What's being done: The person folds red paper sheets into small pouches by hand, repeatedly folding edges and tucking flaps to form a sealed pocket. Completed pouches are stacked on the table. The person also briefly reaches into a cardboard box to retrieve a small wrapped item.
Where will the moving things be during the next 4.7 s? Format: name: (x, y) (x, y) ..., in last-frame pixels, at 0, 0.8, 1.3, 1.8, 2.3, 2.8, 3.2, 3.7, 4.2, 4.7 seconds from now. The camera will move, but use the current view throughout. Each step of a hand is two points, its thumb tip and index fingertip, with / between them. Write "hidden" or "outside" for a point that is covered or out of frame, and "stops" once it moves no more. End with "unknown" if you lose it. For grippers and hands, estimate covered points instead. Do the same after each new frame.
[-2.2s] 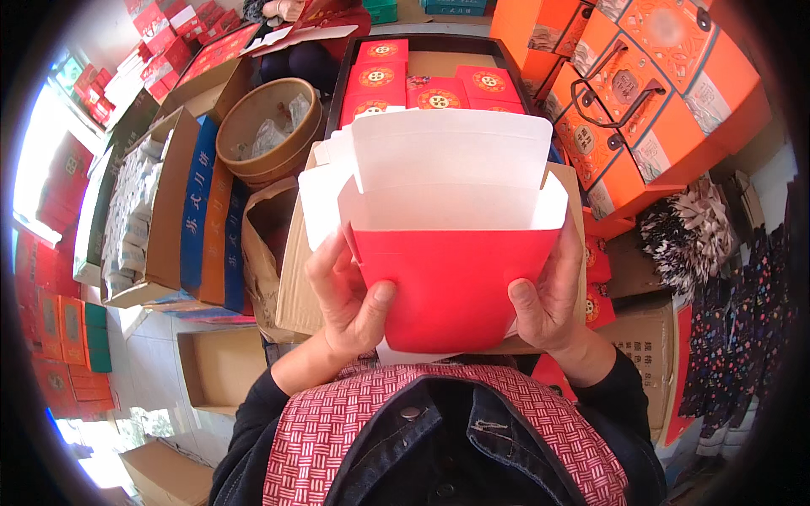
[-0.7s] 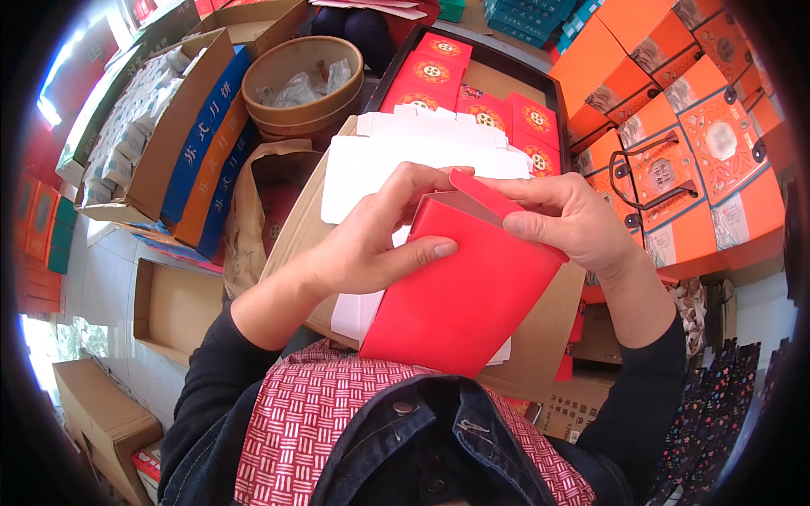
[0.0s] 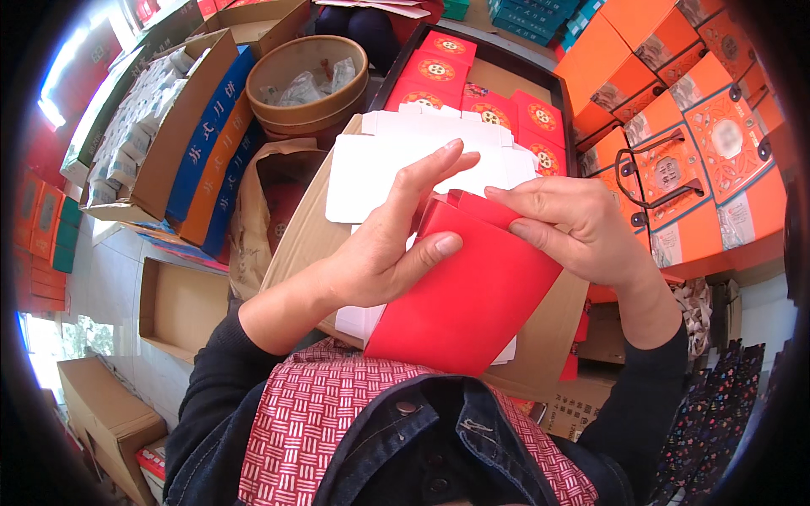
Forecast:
red paper box: (462, 285) (475, 285) (468, 287) (455, 292) (484, 248) (511, 102) (526, 56) (500, 70) (489, 66) (489, 71)
left hand: (459, 241)/(454, 143) (463, 204)/(468, 198) (471, 218)/(465, 197) (474, 238)/(477, 200) (439, 130)/(464, 152) (470, 93)/(470, 114) (473, 140)/(460, 110) (473, 137)/(463, 107) stops
right hand: (518, 226)/(493, 195) (561, 233)/(546, 212) (550, 252)/(543, 227) (537, 255)/(527, 227) (509, 228)/(515, 190) (533, 125)/(532, 113) (525, 68)/(547, 60) (507, 73)/(510, 75) (505, 65)/(514, 78) (510, 89)/(515, 90)

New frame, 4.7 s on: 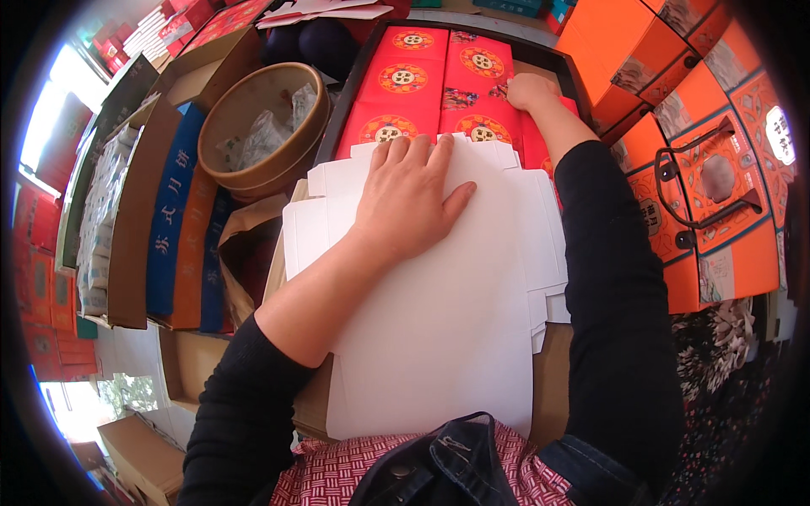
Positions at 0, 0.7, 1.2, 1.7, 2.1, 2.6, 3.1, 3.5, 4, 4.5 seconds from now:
red paper box: (478, 67) (479, 68) hidden hidden hidden (435, 303) hidden hidden hidden hidden
red paper box: (428, 288) (428, 288) (428, 288) (444, 315) (442, 323) (459, 457) (466, 408) (474, 441) (453, 438) (454, 443)
left hand: (464, 184)/(443, 139) (463, 179)/(447, 134) (363, 442)/(382, 388) (391, 461)/(391, 454) (386, 464)/(377, 463) outside (400, 476)/(385, 426) (401, 505)/(384, 466) (393, 495)/(366, 446) (393, 502)/(361, 456)
right hand: (509, 86)/(515, 85) (473, 60)/(473, 50) (498, 442)/(505, 387) (479, 457)/(478, 446) (455, 472)/(456, 471) (508, 449)/(505, 434) (471, 414)/(481, 403) (398, 501)/(414, 477) outside/(365, 459) outside/(345, 464)

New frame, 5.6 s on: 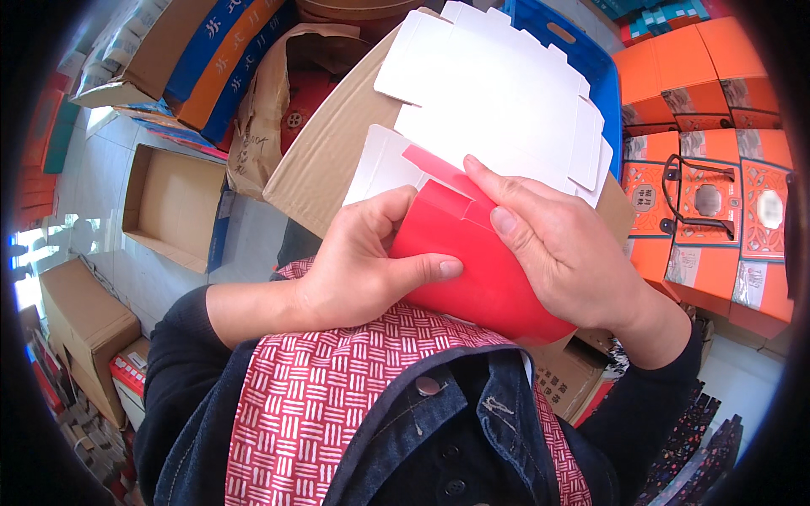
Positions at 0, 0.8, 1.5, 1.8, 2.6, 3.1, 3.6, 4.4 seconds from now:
red paper box: (478, 263) (478, 253) (483, 164) (515, 142) (485, 130) (477, 131) (480, 130) (489, 137)
left hand: (460, 264)/(456, 218) (437, 198)/(442, 202) (511, 44)/(493, 32) (531, 298)/(556, 277) (496, 212)/(501, 175) (498, 213)/(503, 175) (493, 218)/(498, 180) (497, 228)/(500, 177)
right hand: (501, 211)/(475, 165) (530, 238)/(478, 196) (595, 226)/(572, 157) (563, 217)/(567, 177) (548, 180)/(546, 151) (544, 185)/(544, 150) (536, 211)/(534, 170) (533, 233)/(535, 200)

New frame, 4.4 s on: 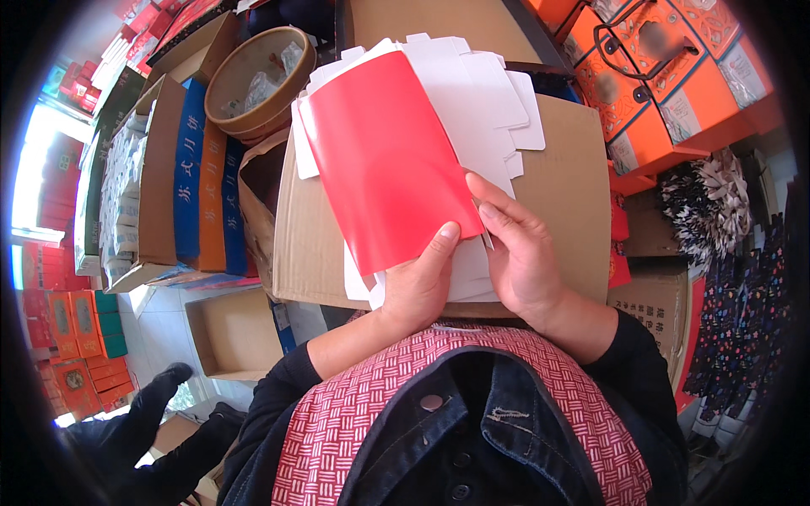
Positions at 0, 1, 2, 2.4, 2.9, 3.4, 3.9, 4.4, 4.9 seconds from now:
red paper box: (392, 162) (430, 191) (423, 218) (429, 224) (426, 221) (434, 217) (423, 216) (422, 221) (367, 120)
left hand: (449, 227)/(431, 183) (389, 190)/(330, 127) (354, 126)/(359, 115) (370, 135)/(341, 108) (376, 136)/(364, 95) (366, 129)/(375, 122) (354, 124)/(363, 121) (374, 133)/(384, 128) (272, 113)/(273, 123)
right hand: (483, 210)/(468, 181) (456, 219)/(468, 173) (511, 105)/(502, 119) (419, 121)/(407, 118) (409, 115)/(385, 114) (483, 110)/(457, 107) (485, 117)/(464, 105) (484, 131)/(463, 120) (487, 133)/(474, 101)

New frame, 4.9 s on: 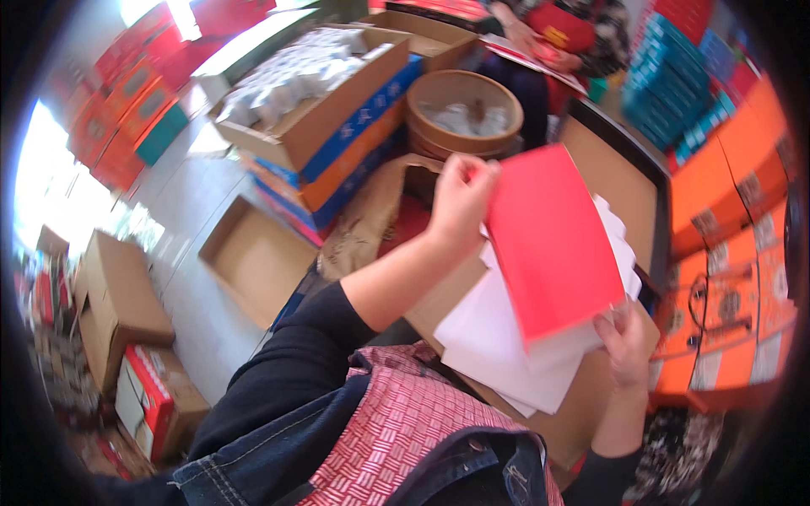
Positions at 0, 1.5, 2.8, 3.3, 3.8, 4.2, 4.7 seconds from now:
red paper box: (552, 243) (555, 332) (576, 363) (560, 350) (564, 347) stops
left hand: (503, 176)/(496, 181) (478, 355)/(560, 278) (534, 319)/(556, 252) (571, 284)/(570, 282) (567, 291)/(580, 263) (570, 295)/(585, 249) (575, 293)/(593, 261)
right hand: (605, 311)/(608, 282) (649, 385)/(653, 371) (606, 398)/(656, 353) (624, 347)/(622, 333) (625, 302)/(617, 308) (607, 296)/(595, 276) (601, 301)/(594, 281)

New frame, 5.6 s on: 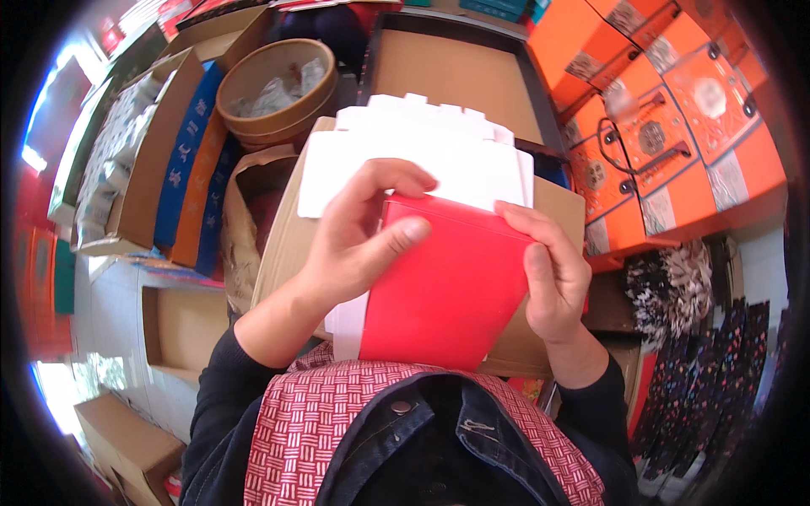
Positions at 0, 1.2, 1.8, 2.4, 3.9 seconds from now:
red paper box: (443, 281) (497, 50) (469, 87) (465, 86) (439, 84)
flat red and white box sheet: (418, 152) (418, 152) (418, 152) (418, 152) (435, 253)
left hand: (428, 225)/(426, 198) (449, 77)/(444, 87) (444, 113)/(445, 113) (441, 101)/(439, 94) (351, 358)/(343, 341)
right hand: (530, 235)/(508, 216) (504, 91)/(499, 84) (478, 114)/(481, 120) (485, 110)/(497, 125) (443, 349)/(450, 346)

